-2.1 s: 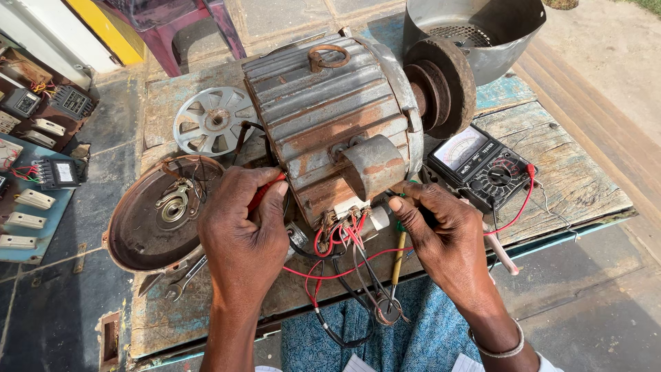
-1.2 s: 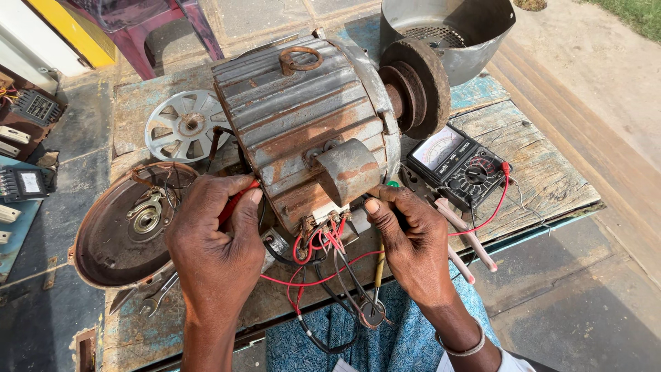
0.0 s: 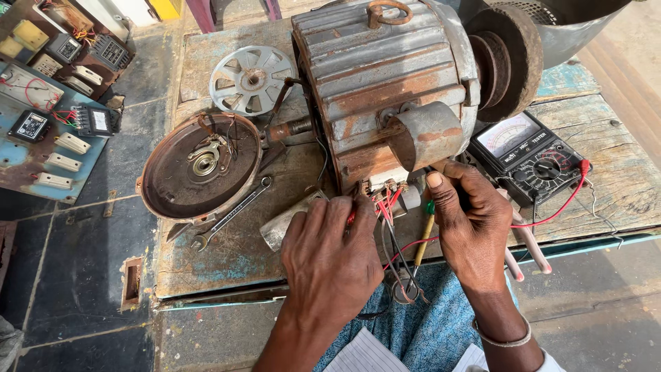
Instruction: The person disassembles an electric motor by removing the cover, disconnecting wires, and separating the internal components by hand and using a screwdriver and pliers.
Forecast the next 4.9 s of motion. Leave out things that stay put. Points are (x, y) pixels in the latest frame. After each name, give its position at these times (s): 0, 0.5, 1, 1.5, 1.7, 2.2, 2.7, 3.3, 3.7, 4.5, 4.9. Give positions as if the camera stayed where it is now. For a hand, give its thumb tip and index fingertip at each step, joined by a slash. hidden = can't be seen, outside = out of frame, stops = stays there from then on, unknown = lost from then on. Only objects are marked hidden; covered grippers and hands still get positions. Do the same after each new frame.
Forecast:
left hand: (367, 220)/(366, 199) (379, 214)/(375, 193) (384, 206)/(377, 194) (387, 209)/(380, 188) (384, 210)/(380, 190) (373, 231)/(363, 218) (380, 225)/(367, 214) (381, 224)/(372, 213) (376, 234)/(368, 219) (404, 210)/(400, 198) (406, 212)/(396, 199)

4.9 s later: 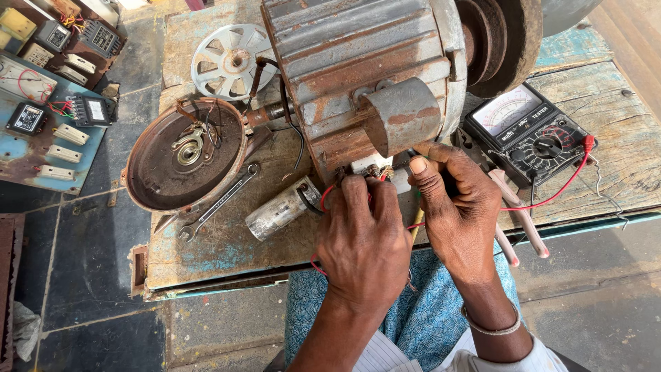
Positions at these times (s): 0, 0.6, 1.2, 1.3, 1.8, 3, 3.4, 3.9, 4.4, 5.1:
red test probe: hidden (347, 291) (379, 293) (379, 296) (353, 298) hidden hidden hidden hidden hidden
black test probe: (413, 155) (409, 157) (404, 158) (404, 160) (402, 152) (403, 150) (404, 152) (404, 153) (405, 146) (402, 147)
left hand: (390, 203)/(378, 191) (371, 293)/(366, 272) (379, 303)/(375, 277) (383, 299)/(379, 277) (380, 279)/(384, 265) (388, 280)/(393, 272) (391, 281)/(390, 277) (390, 284)/(387, 280) (406, 286)/(400, 271) (405, 283)/(406, 281)
right hand: (414, 166)/(414, 151) (411, 166)/(412, 153) (405, 169)/(406, 154) (404, 169)/(405, 156) (402, 163)/(404, 148) (403, 161)/(404, 148) (403, 161)/(405, 148) (401, 164)/(404, 149) (405, 158)/(406, 144) (400, 158)/(402, 140)

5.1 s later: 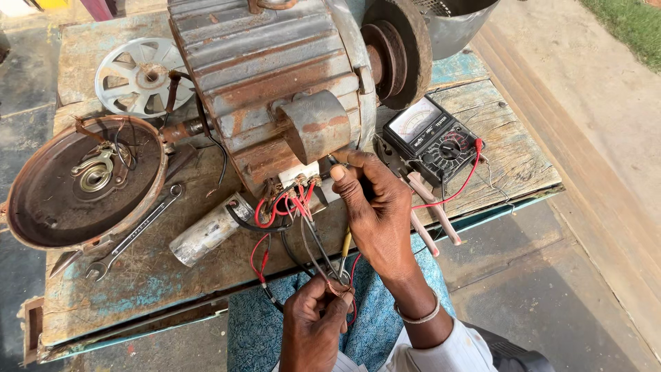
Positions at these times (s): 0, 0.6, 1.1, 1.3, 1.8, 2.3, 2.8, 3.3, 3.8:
black analog multimeter: (432, 139) (432, 139) (432, 139) (432, 139) (432, 139) (420, 118) (477, 77) (454, 83) (477, 83)
red test probe: hidden hidden hidden (453, 275) (469, 100) (426, 112) (488, 54) (461, 62) (494, 72)
black test probe: (335, 163) (337, 180) (444, 234) (469, 239) hidden hidden hidden hidden hidden
left hand: (350, 297)/(351, 295) (347, 307)/(347, 306) (470, 300)/(469, 295) (490, 264)/(486, 258) (440, 200)/(438, 154) (289, 99)/(257, 52) (285, 66)/(251, 8) (282, 61)/(253, 7) (266, 63)/(241, 12)
right hand: (333, 174)/(335, 157) (336, 189)/(339, 175) (497, 227)/(432, 220) (523, 283)/(458, 234) (462, 111)/(468, 97) (393, 154)/(430, 87) (454, 92)/(483, 36) (432, 100)/(452, 45) (403, 27)/(407, 28)

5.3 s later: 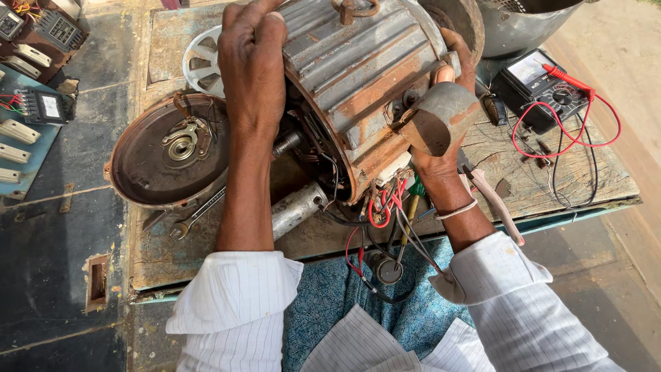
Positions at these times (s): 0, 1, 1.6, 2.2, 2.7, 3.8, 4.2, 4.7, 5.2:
rusty grey electric motor: (367, 77) (352, 100) (345, 102) stops
large silver capacitor: (296, 209) (296, 209) (304, 200) (314, 259) (355, 285) (483, 247) (468, 168) (492, 153) (477, 152)
small grey capacitor: (385, 269) (392, 261) (386, 272) (402, 315) (441, 328) (459, 150) hidden hidden hidden
left hand: (272, 29)/(283, 5) (220, 54)/(246, 51) (297, 201)/(284, 178) (322, 270)/(328, 210) (373, 273)/(351, 244) (491, 226)/(463, 180) (485, 156)/(444, 131) (510, 218)/(470, 148) (354, 248)/(355, 208)
right hand: (430, 67)/(445, 31) (385, 237)/(390, 239) (389, 258)/(386, 247) (391, 279)/(386, 259) (426, 271)/(428, 231) (456, 124)/(456, 116) (503, 176)/(497, 161) (479, 173)/(504, 128) (483, 172)/(494, 123)

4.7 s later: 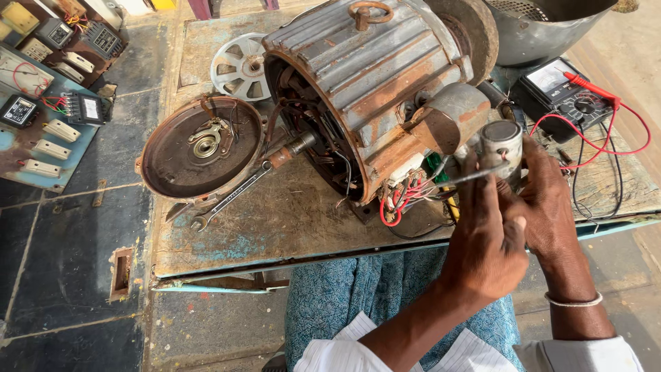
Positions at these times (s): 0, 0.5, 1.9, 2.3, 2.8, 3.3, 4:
rusty grey electric motor: (370, 91) (370, 91) (381, 96) (385, 98) (378, 107) (383, 92) (385, 93)
large silver capacitor: (500, 153) (489, 153) (532, 148) stops
left hand: (519, 220)/(480, 152) (367, 230)/(369, 190) (295, 27)/(301, 52) (297, 29)/(309, 46) (295, 47)/(304, 43) (306, 54)/(290, 53) (322, 94)/(275, 81)
right hand: (490, 178)/(515, 137) (495, 179)/(506, 132) (489, 136)/(470, 103) (425, 118)/(417, 125) (448, 121)/(435, 144) (472, 88)/(451, 63) (480, 73)/(446, 33)

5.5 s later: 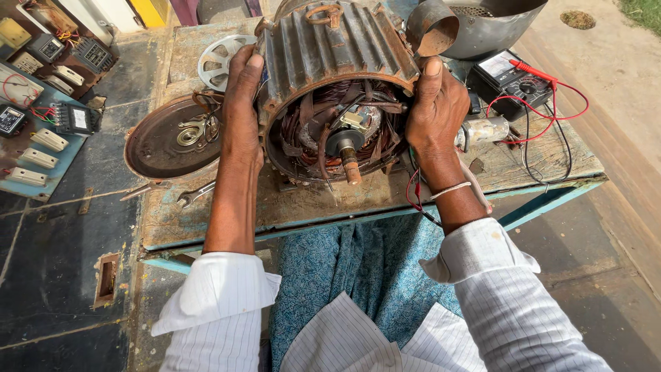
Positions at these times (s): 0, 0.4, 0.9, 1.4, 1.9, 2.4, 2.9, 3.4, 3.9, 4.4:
left hand: (256, 62)/(250, 43) (260, 69)/(250, 48) (254, 68)/(247, 46) (253, 67)/(250, 47) (293, 132)/(272, 112) (321, 160)/(322, 157) (376, 174)/(404, 134) (392, 165)/(400, 159) (391, 163)/(400, 159) (385, 177)/(417, 145)
right hand: (436, 63)/(424, 90) (442, 60)/(423, 71) (438, 59)/(427, 97) (425, 65)/(415, 101) (471, 84)/(453, 83) (419, 143)/(429, 135) (412, 173)/(410, 181) (427, 180)/(420, 195) (404, 172)/(415, 187) (443, 194)/(431, 212)

